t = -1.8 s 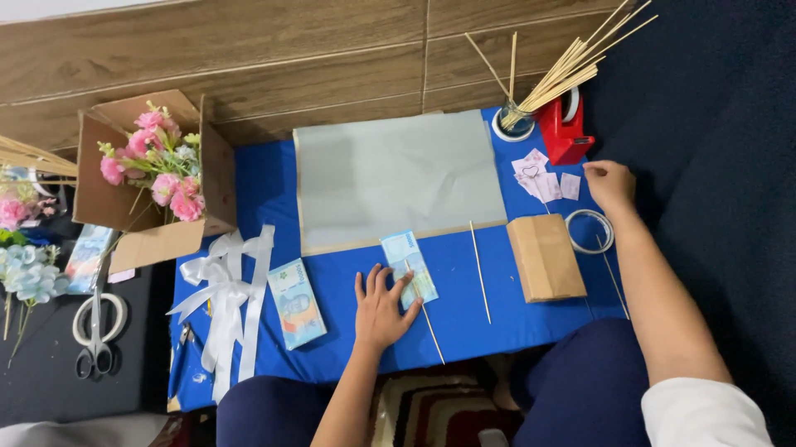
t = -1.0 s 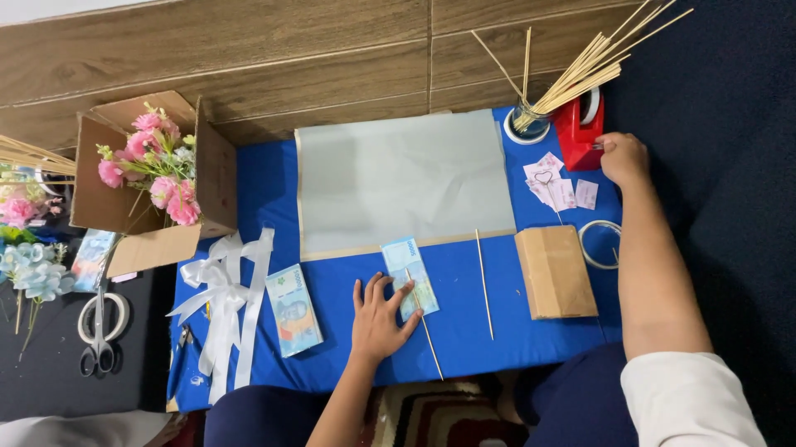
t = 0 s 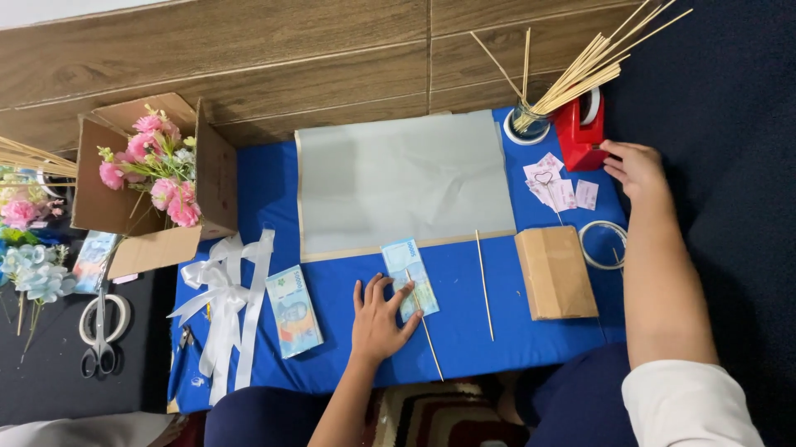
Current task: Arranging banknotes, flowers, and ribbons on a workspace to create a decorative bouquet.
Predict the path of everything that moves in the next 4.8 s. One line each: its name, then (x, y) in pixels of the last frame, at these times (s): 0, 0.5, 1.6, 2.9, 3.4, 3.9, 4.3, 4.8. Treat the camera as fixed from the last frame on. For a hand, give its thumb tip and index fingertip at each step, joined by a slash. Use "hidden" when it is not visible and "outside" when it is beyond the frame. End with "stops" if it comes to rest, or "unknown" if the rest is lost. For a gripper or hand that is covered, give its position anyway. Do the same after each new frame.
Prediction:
right hand: (604, 145)/(606, 141) (595, 148)/(604, 147) (597, 154)/(602, 151) (582, 171)/(582, 169) (445, 294)/(439, 279) (429, 295)/(424, 281) (421, 302)/(420, 283) (418, 306)/(418, 284)

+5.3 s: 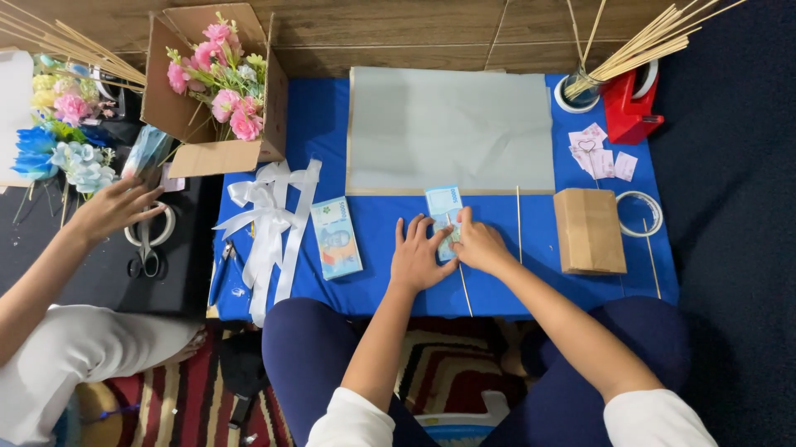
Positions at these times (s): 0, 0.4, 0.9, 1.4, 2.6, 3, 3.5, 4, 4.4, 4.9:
blue banknote: (446, 221) (446, 221) (446, 221) (446, 221) (462, 188) (518, 115) stops
bamboo skewer: (460, 264) (460, 264) (460, 264) (460, 264) (474, 220) (522, 145) stops
blue banknote: (337, 237) (337, 237) (337, 237) (337, 237) (337, 237) (337, 237) (337, 237) (333, 231) (328, 222) (380, 230)
left hand: (458, 259)/(450, 230) (460, 260)/(450, 231) (459, 260)/(450, 232) (461, 261)/(450, 232) (336, 235)/(309, 223) (338, 226)/(314, 211) (347, 234)/(311, 219) (325, 228)/(312, 217) (322, 224)/(310, 215) (369, 221)/(365, 217)
right hand: (453, 246)/(459, 224) (454, 244)/(472, 207) (455, 247)/(478, 228) (468, 246)/(480, 238) (484, 257)/(486, 256) (525, 172)/(524, 172) (523, 180)/(527, 175) (514, 244)/(512, 238) (483, 269)/(480, 261) (481, 264)/(471, 257)

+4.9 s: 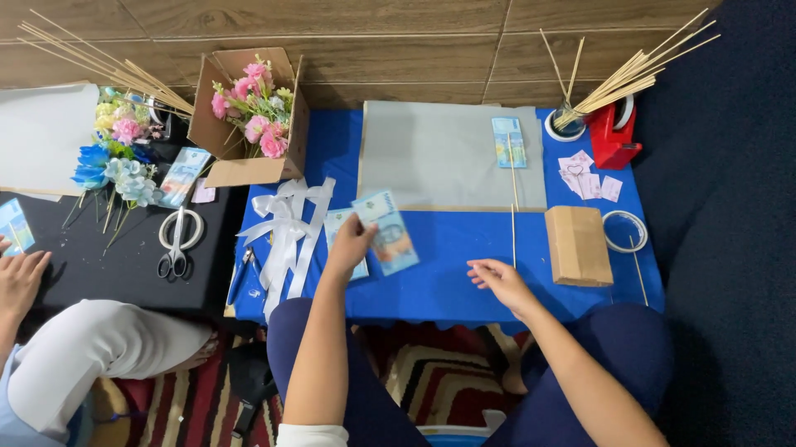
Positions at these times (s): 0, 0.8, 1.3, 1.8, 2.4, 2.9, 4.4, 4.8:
blue banknote: (386, 232) (454, 254) (452, 245) stops
bamboo skewer: (514, 248) (514, 248) (514, 248) (514, 248) (495, 262) (470, 282) stops
left hand: (376, 225)/(372, 222) (438, 248)/(423, 224) (451, 262)/(440, 235) (447, 254)/(442, 235) (452, 263)/(444, 236) (443, 259)/(446, 239) (444, 260)/(453, 245) (442, 259)/(453, 244)
right hand: (476, 267)/(468, 263) (465, 267)/(472, 258) (480, 259)/(484, 256) (531, 230)/(535, 227) (494, 267)/(496, 262) (468, 285)/(464, 272) (462, 284)/(458, 272) (462, 284)/(458, 273)

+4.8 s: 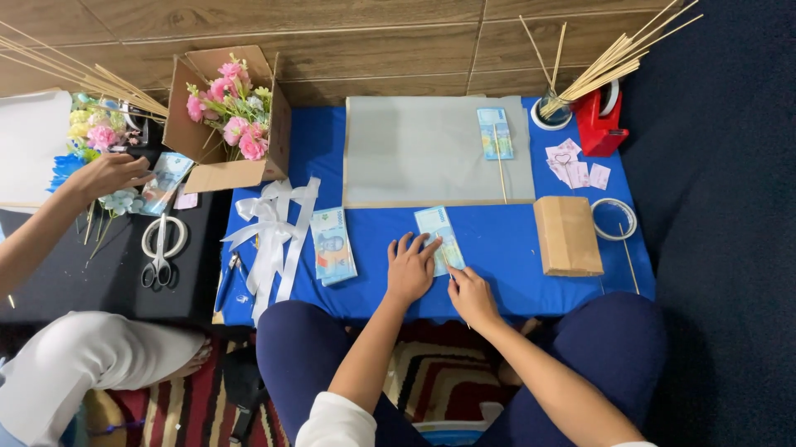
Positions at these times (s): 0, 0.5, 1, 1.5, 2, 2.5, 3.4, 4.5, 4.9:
left hand: (430, 256)/(441, 240) (446, 261)/(440, 240) (448, 261)/(441, 239) (449, 257)/(441, 235) (451, 255)/(443, 234) (451, 256)/(443, 233) (450, 254)/(441, 233) (448, 264)/(431, 242) (448, 263)/(431, 238)
right hand: (451, 280)/(447, 269) (451, 281)/(448, 271) (488, 244)/(489, 240) (622, 139)/(621, 131) (616, 126)/(613, 126) (619, 134)/(618, 132) (605, 152)/(607, 149) (444, 231)/(444, 220) (442, 235)/(441, 222)

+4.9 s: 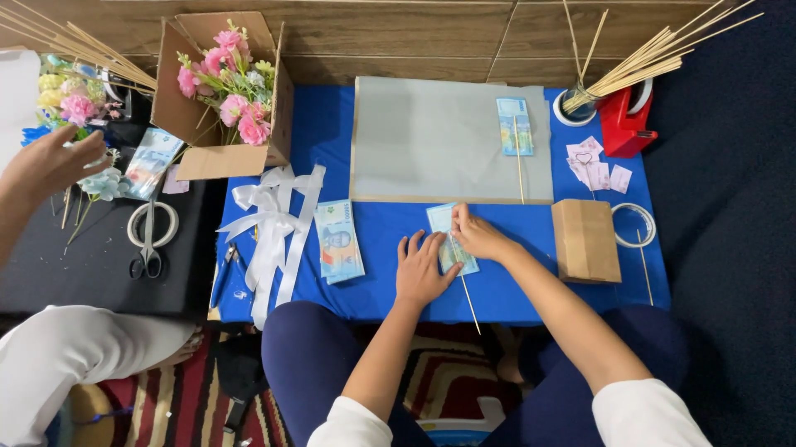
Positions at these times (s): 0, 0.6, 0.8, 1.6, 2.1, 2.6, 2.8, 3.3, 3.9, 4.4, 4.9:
right hand: (454, 234)/(454, 221) (453, 234)/(450, 218) (454, 236)/(450, 215) (461, 226)/(476, 216) (632, 149)/(633, 142) (644, 131)/(639, 131) (644, 130)/(642, 127) (645, 137)/(644, 133) (634, 140)/(638, 141) (631, 147)/(637, 146) (592, 170)/(593, 163)

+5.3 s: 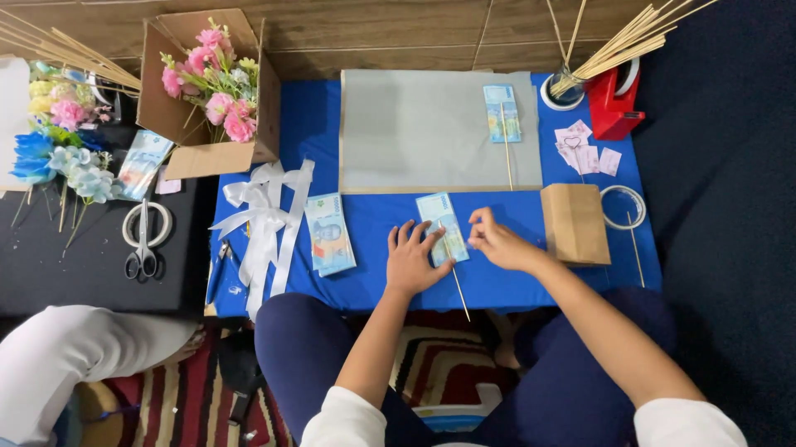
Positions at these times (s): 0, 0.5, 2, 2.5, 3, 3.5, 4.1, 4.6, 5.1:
blue banknote: (443, 228) (443, 228) (443, 228) (443, 228) (443, 228) (483, 160) (493, 109) stops
bamboo skewer: (454, 272) (454, 272) (454, 272) (454, 272) (455, 273) (488, 197) (496, 140) stops
blue banknote: (330, 232) (330, 232) (330, 232) (330, 232) (330, 232) (330, 232) (330, 232) (330, 231) (340, 200)
left hand: (453, 260)/(443, 230) (453, 264)/(442, 232) (453, 265)/(442, 233) (454, 266)/(442, 233) (441, 253)/(429, 224) (336, 229)/(309, 211) (331, 231)/(303, 220) (336, 241)/(301, 226) (342, 220)/(338, 199)
right hand: (474, 241)/(473, 223) (452, 247)/(451, 232) (446, 254)/(459, 218) (459, 254)/(474, 251) (462, 307)/(465, 297) (495, 245)/(496, 239) (505, 170)/(509, 166) (527, 216)/(528, 214) (503, 244)/(500, 241)

